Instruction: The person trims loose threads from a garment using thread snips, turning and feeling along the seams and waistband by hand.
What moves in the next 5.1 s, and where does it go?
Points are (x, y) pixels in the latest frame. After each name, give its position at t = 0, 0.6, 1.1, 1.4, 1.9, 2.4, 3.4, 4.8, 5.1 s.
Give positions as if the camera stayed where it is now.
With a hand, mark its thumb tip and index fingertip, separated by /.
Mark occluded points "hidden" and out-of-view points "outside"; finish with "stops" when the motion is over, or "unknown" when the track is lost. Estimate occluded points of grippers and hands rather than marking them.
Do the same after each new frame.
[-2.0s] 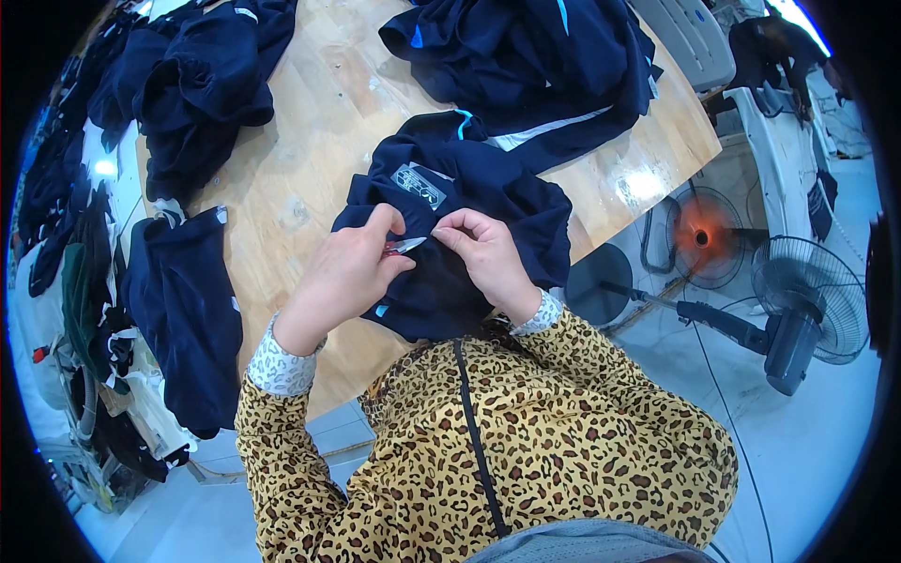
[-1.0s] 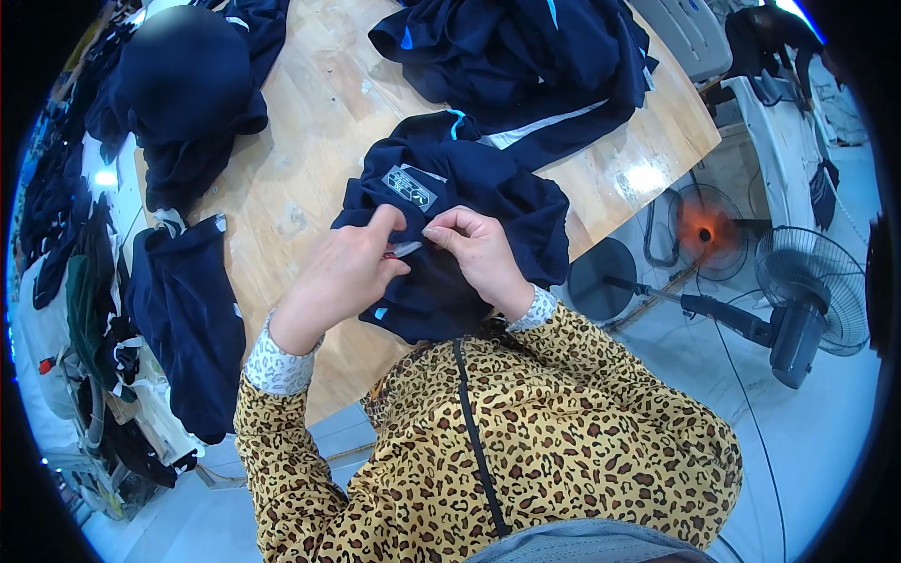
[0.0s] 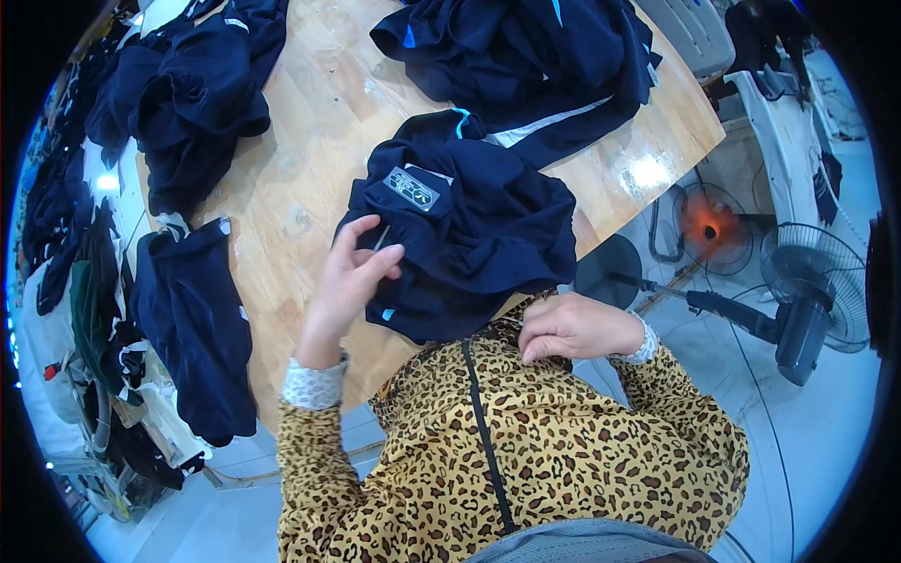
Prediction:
navy trousers with light blue trim: (459, 231) (468, 218) (473, 214) (475, 216) (469, 220) (468, 218) (474, 215) (443, 210) (443, 208)
red and silver thread snips: (379, 243) (368, 248) (394, 241) (400, 243) (405, 245) (403, 243) (435, 219) (451, 238) (461, 234)
left hand: (398, 247)/(378, 222) (389, 227)/(368, 203) (426, 221)/(396, 204) (433, 231)/(403, 206) (440, 235)/(411, 209) (430, 233)/(405, 210) (461, 226)/(460, 222) (471, 249)/(446, 217) (482, 246)/(453, 224)
right hand: (525, 353)/(527, 346) (491, 237)/(494, 203) (477, 238)/(475, 222) (456, 214)/(459, 206) (463, 207)/(460, 211) (456, 219)/(460, 207) (467, 265)/(473, 252) (496, 212)/(494, 200) (503, 217)/(495, 206)

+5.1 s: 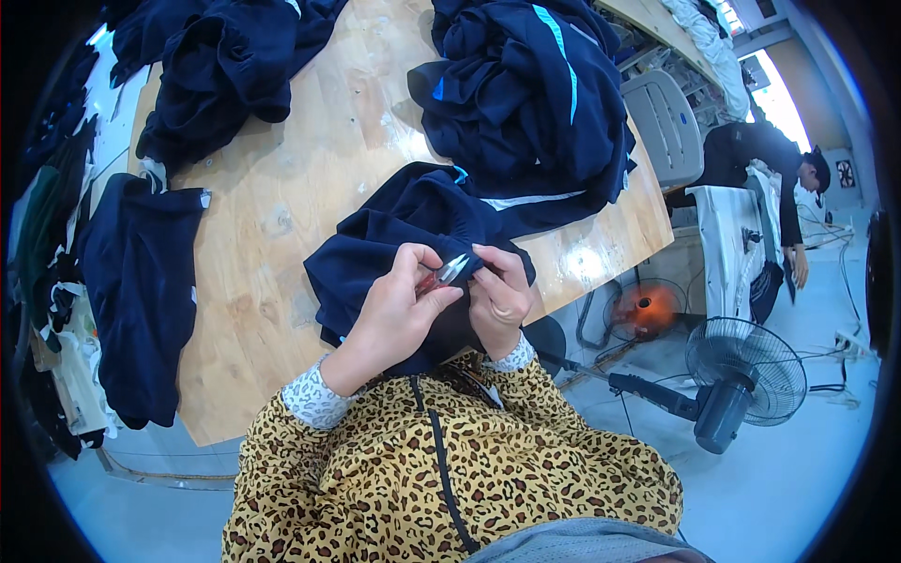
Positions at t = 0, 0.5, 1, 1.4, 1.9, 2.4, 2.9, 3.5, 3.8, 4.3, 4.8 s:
navy trousers with light blue trim: (420, 251) (421, 250) (423, 248) (422, 250) (433, 264) (432, 261) (434, 263) (437, 262) (431, 260) (436, 263) (441, 274)
red and silver thread snips: (439, 276) (441, 278) (440, 266) (446, 258) (398, 244) (418, 254) (417, 257) (420, 273) (427, 278) (421, 280) (360, 254)
left hand: (455, 290)/(434, 266) (450, 292)/(437, 265) (453, 284)/(436, 251) (461, 260)/(450, 255) (425, 241)/(425, 250) (442, 243)/(448, 229) (440, 253)/(448, 239) (425, 285)/(420, 239) (432, 290)/(424, 259) (424, 293)/(417, 261) (391, 258)/(391, 234)
right hand: (473, 271)/(471, 259) (473, 273)/(470, 264) (465, 272)/(472, 257) (461, 282)/(469, 268) (479, 272)/(469, 259) (471, 280)/(483, 256) (476, 258)/(474, 259) (473, 253)/(467, 254) (461, 260)/(458, 256) (467, 261)/(463, 258) (527, 385)/(528, 386)

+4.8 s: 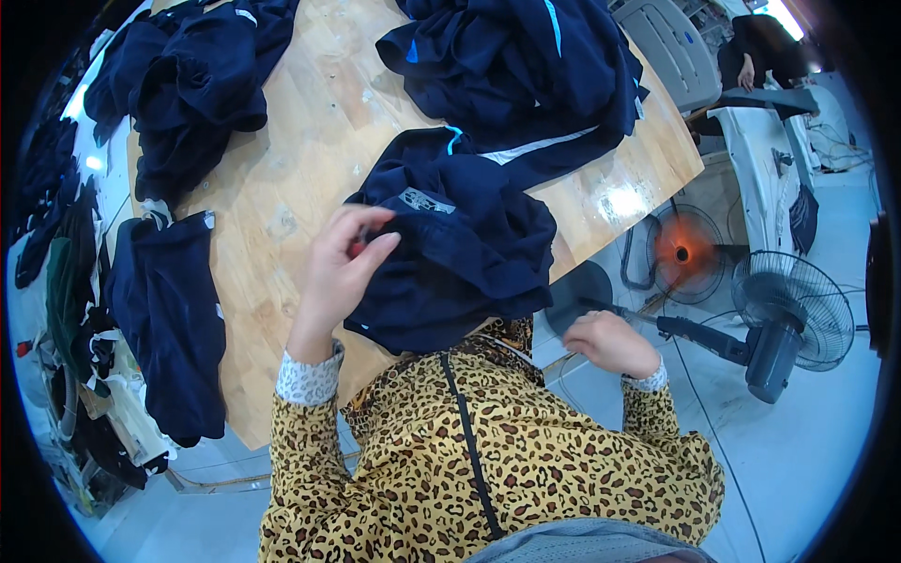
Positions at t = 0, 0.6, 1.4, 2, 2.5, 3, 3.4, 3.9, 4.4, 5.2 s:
navy trousers with light blue trim: (448, 245) (446, 247) (446, 246) (443, 240) (447, 232) (446, 233) (450, 234) (468, 236) (473, 237) (458, 241)
red and silver thread snips: (359, 242) (383, 229) (401, 231) (440, 255) (441, 260) (451, 256) (420, 256) (423, 241) (441, 255) (437, 247)
left hand: (392, 239)/(388, 214) (412, 223)/(402, 222) (432, 232)/(427, 231) (459, 238)/(454, 231) (453, 271)/(441, 230) (461, 269)/(454, 234) (457, 244)/(454, 222) (447, 229)/(443, 235) (462, 242)/(458, 240) (457, 255)/(454, 214)
right hand: (564, 345)/(566, 346) (507, 230)/(488, 199) (493, 234)/(495, 197) (483, 241)/(492, 195) (483, 239)/(490, 199) (480, 243)/(486, 201) (483, 242)/(488, 203) (455, 247)/(459, 222) (461, 245)/(460, 235) (484, 230)/(476, 230)

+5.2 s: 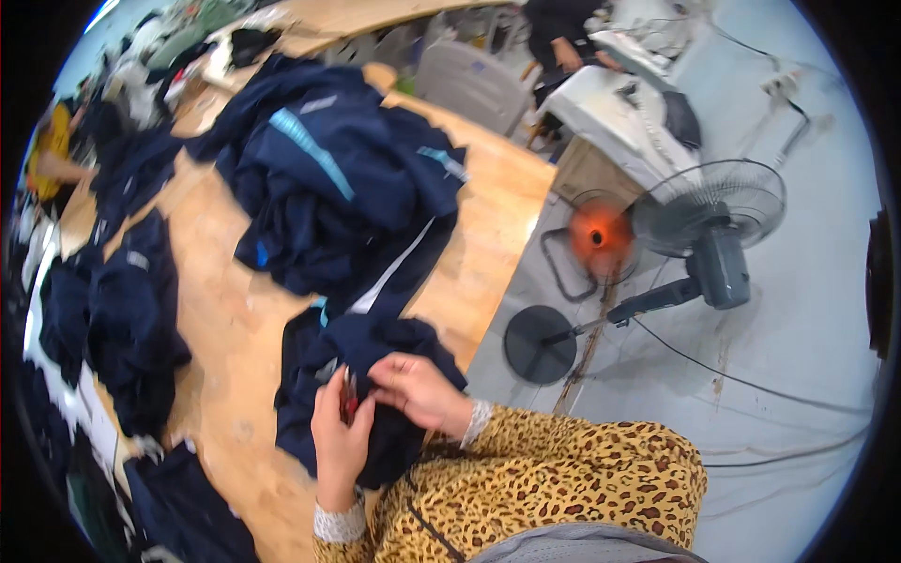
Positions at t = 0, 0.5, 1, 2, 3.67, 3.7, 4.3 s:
navy trousers with light blue trim: (363, 386) (349, 383) (363, 382) (370, 382) (362, 356) stops
red and silver thread snips: (348, 400) (365, 389) (360, 386) (333, 408) hidden hidden (329, 406)
left hand: (367, 397)/(346, 369) (376, 396)/(355, 381) (369, 392)/(352, 381) (355, 403)/(335, 389) (338, 394)/(330, 395) (338, 395)/(329, 396) (335, 387)/(321, 385)
right hand: (379, 367)/(374, 369) (390, 349)/(383, 352) (380, 356)/(378, 357) (486, 431)/(493, 425) (423, 403)/(425, 413) stops

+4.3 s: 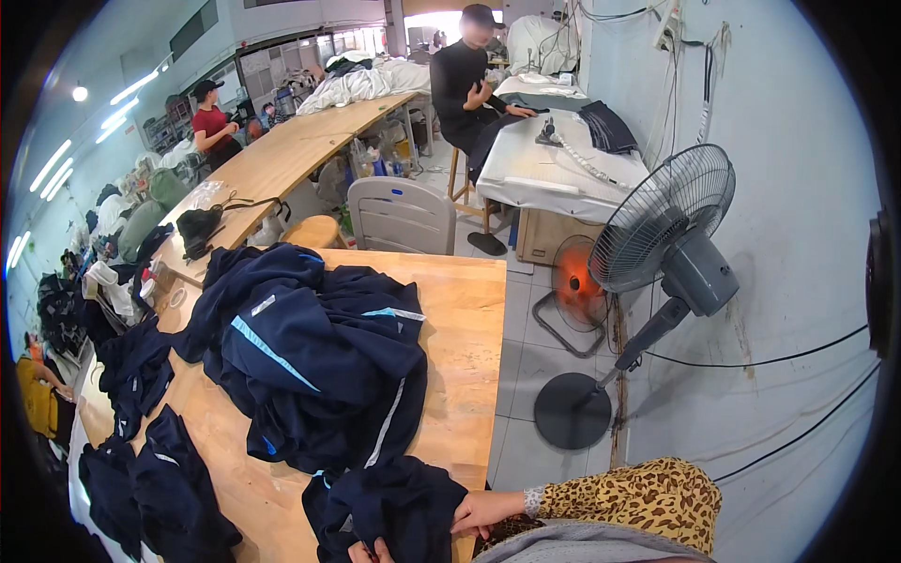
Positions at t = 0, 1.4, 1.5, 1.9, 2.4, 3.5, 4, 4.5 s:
navy trousers with light blue trim: (386, 507) (359, 549) (357, 555) (354, 550) (353, 551) outside stops
red and silver thread snips: (373, 555) (380, 536) (378, 537) (378, 534) (379, 536) (154, 555) (194, 531) outside
left hand: (373, 538)/(360, 540) (391, 530)/(375, 529) (388, 531)/(372, 529) (386, 528)/(375, 527) (386, 529)/(376, 528) (149, 543)/(146, 521) (202, 528)/(218, 508) (276, 555)/(288, 534)
right hand: (453, 529)/(461, 536) outside outside (431, 557)/outside (430, 559)/outside (424, 561)/outside stops

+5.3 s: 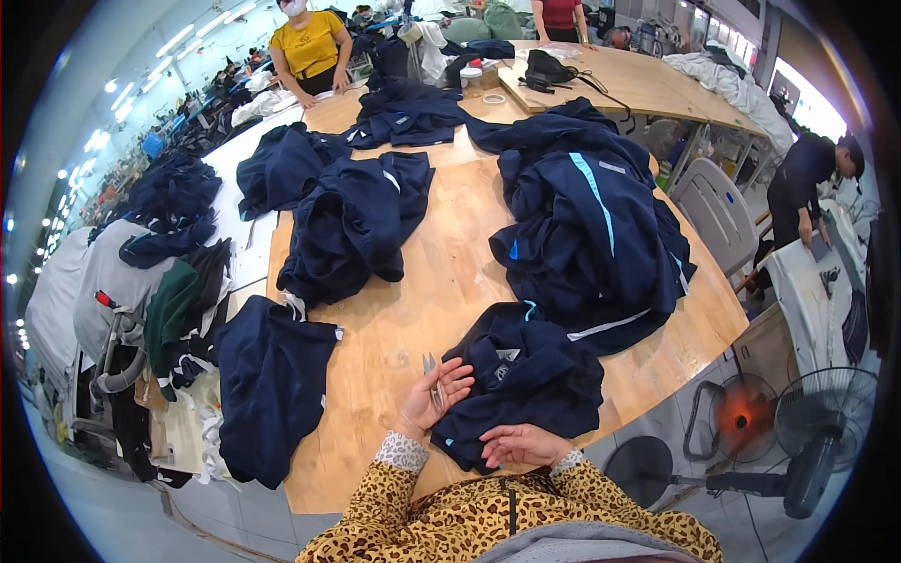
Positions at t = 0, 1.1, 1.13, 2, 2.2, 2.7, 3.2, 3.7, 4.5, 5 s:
red and silver thread snips: (432, 383) hidden hidden (434, 382) (436, 379) (429, 380) (427, 380) (445, 379) (486, 340) (475, 342)
right hand: (500, 440)/(482, 440) (588, 491)/(572, 492) (584, 486)/(567, 487) (568, 510)/(557, 518) (564, 529)/(545, 542) (632, 546)/(619, 548) (621, 539)/(610, 527) (604, 419)/(600, 411) (516, 394)/(513, 392) (598, 422)/(578, 439)

